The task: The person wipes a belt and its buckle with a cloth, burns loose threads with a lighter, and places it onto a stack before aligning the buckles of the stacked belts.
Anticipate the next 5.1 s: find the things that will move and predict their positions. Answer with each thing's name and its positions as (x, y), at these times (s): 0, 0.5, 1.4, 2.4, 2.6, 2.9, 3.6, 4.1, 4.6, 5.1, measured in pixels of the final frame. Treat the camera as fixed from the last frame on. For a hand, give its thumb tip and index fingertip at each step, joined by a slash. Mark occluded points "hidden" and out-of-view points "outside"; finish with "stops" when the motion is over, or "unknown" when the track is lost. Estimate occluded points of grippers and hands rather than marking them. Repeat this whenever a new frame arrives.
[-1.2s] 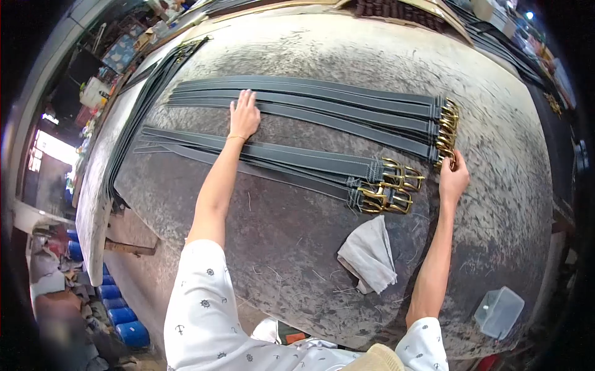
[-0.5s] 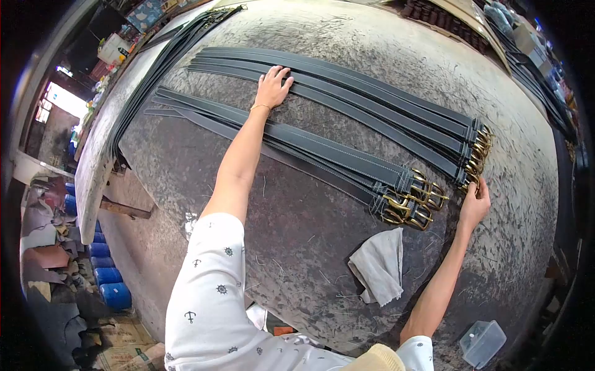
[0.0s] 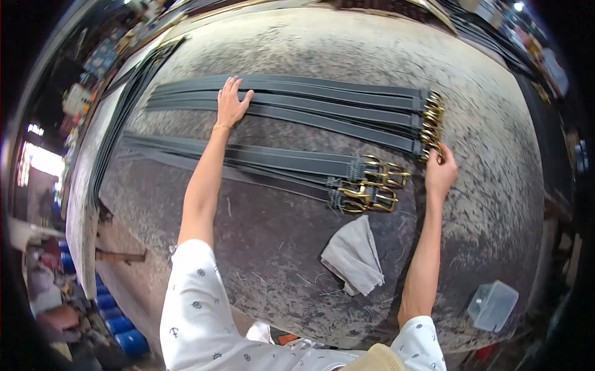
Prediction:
dark grey belt with brass buckle: (302, 118) (322, 120) (317, 120) (327, 123) stops
dark grey belt with brass buckle: (302, 89) (302, 89) (302, 89) (309, 88) (310, 88) (310, 86) (315, 86) (319, 88) (326, 88) (332, 88)
left hand: (254, 92)/(243, 79) (378, 106)/(379, 95) (387, 108)/(392, 103) (428, 101)/(417, 85) (426, 99)/(418, 89) (426, 94)/(421, 89) (430, 99)/(425, 94) (431, 99)/(426, 95) (432, 107)/(423, 101) (415, 132)/(423, 121)
right hand: (436, 150)/(441, 145) (438, 149)/(444, 147) (436, 149)/(437, 149) (447, 125)/(443, 121) (447, 123)/(445, 118) (451, 118)/(452, 113) (451, 121)/(450, 117) (449, 121)/(447, 117) (452, 121)/(448, 119) (450, 120)/(446, 123)

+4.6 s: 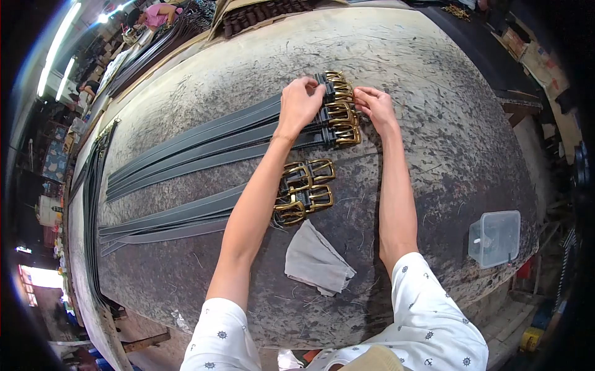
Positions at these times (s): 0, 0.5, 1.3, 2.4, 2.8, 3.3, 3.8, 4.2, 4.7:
left hand: (324, 89)/(316, 87) (319, 121)/(323, 106) (319, 123)/(318, 101) (336, 119)/(337, 98) (322, 123)/(324, 105) (319, 125)/(323, 105) (310, 125)/(316, 104) (316, 122)/(319, 107) (315, 125)/(316, 103)
right hand: (356, 89)/(354, 89) (354, 89)/(354, 93) (350, 115)/(351, 116) (352, 112)/(348, 96) (351, 112)/(346, 103) (348, 114)/(352, 112) (349, 114)/(354, 116) (354, 114)/(354, 114) (355, 113)/(354, 113)

